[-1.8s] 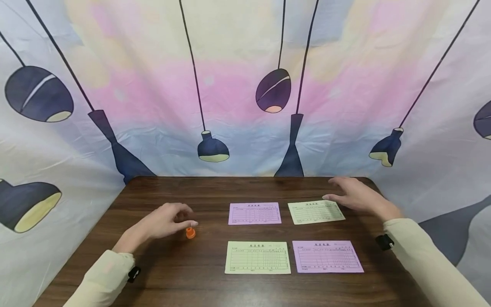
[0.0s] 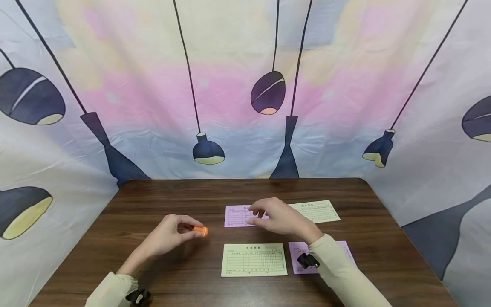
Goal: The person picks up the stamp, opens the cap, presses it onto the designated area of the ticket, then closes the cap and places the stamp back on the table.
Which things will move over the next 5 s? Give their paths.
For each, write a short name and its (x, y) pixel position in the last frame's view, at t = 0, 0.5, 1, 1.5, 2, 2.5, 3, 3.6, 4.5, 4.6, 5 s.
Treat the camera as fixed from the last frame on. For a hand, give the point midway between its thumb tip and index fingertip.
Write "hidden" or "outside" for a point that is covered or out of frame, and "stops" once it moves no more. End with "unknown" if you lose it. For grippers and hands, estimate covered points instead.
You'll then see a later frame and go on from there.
small orange stamp: (199, 229) (204, 228) (206, 227) (204, 227) (204, 226) (201, 228) (200, 228) (195, 228) (178, 224) (176, 223) (170, 221)
left hand: (196, 232) (201, 229) (202, 229) (200, 229) (199, 227) (197, 229) (196, 229) (189, 228) (170, 223) (167, 222) (162, 221)
right hand: (243, 218) (228, 219) (212, 227) (205, 228) (202, 229) (200, 230) (199, 231) (201, 230) (193, 236) (193, 237) (193, 242)

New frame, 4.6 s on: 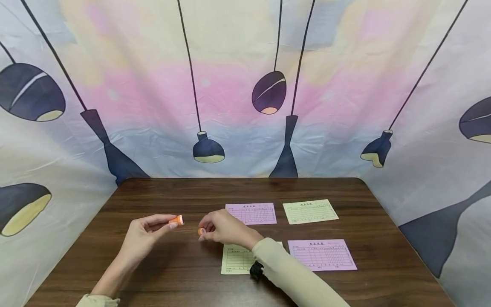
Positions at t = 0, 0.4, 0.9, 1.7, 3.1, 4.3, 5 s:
small orange stamp: (176, 221) (171, 219) (165, 218) (164, 217) (172, 212) (202, 203) (216, 203)
round orange stamp cap: (201, 231) (202, 235) (201, 241) stops
left hand: (168, 220) (163, 219) (157, 218) (156, 218) (164, 212) (197, 201) (212, 202)
right hand: (194, 235) (193, 240) (192, 246) (191, 246) (217, 223) (260, 224) (268, 221)

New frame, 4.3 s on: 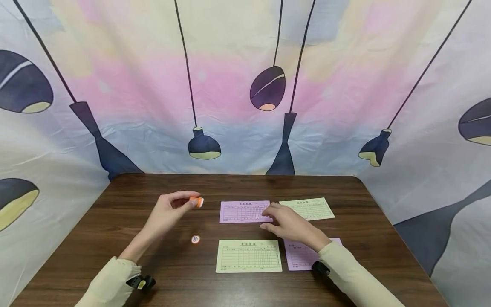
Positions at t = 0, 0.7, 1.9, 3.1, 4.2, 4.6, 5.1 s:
small orange stamp: (197, 201) (211, 201) (237, 201) (258, 202) (261, 207) stops
left hand: (192, 199) (208, 201) (235, 203) (255, 203) (259, 209) stops

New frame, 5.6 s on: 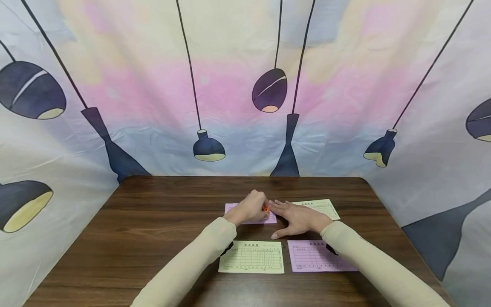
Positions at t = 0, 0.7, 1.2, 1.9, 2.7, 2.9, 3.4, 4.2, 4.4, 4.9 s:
small orange stamp: (266, 210) (268, 212) (267, 211) (266, 203) (263, 198) (265, 198) (278, 195) (299, 197) (304, 197) (310, 201)
left hand: (260, 215) (259, 214) (259, 214) (265, 207) (260, 202) (263, 203) (276, 201) (297, 202) (302, 203) (310, 204)
right hand: (264, 220) (264, 220) (263, 220) (263, 221) (268, 220) (275, 217) (290, 216) (319, 214) stops

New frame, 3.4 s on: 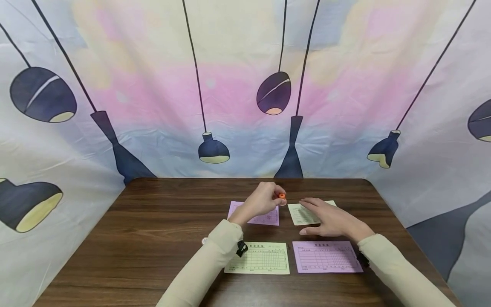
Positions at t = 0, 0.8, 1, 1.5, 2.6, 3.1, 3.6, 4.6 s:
small orange stamp: (282, 196) (303, 198) (308, 198) (314, 201) (330, 207) (331, 210) stops
left hand: (280, 201) (301, 202) (307, 204) (314, 205) (329, 209) (330, 212) (327, 216) (326, 217)
right hand: (295, 217) (324, 215) stops

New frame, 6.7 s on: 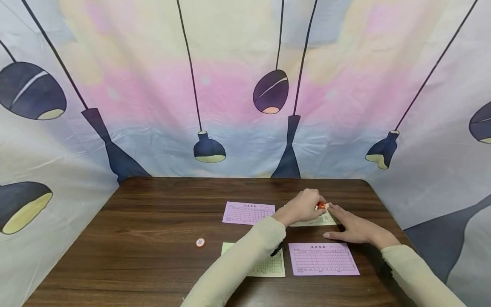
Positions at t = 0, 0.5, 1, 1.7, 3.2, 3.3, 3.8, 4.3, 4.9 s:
small orange stamp: (322, 206) (319, 212) (320, 224) (333, 238) (347, 258) (347, 258) (349, 260) (350, 261) hidden
left hand: (321, 209) (320, 215) (319, 230) (331, 244) (340, 264) stops
right hand: (321, 220) (323, 218) (331, 236) (341, 259) (341, 267) stops

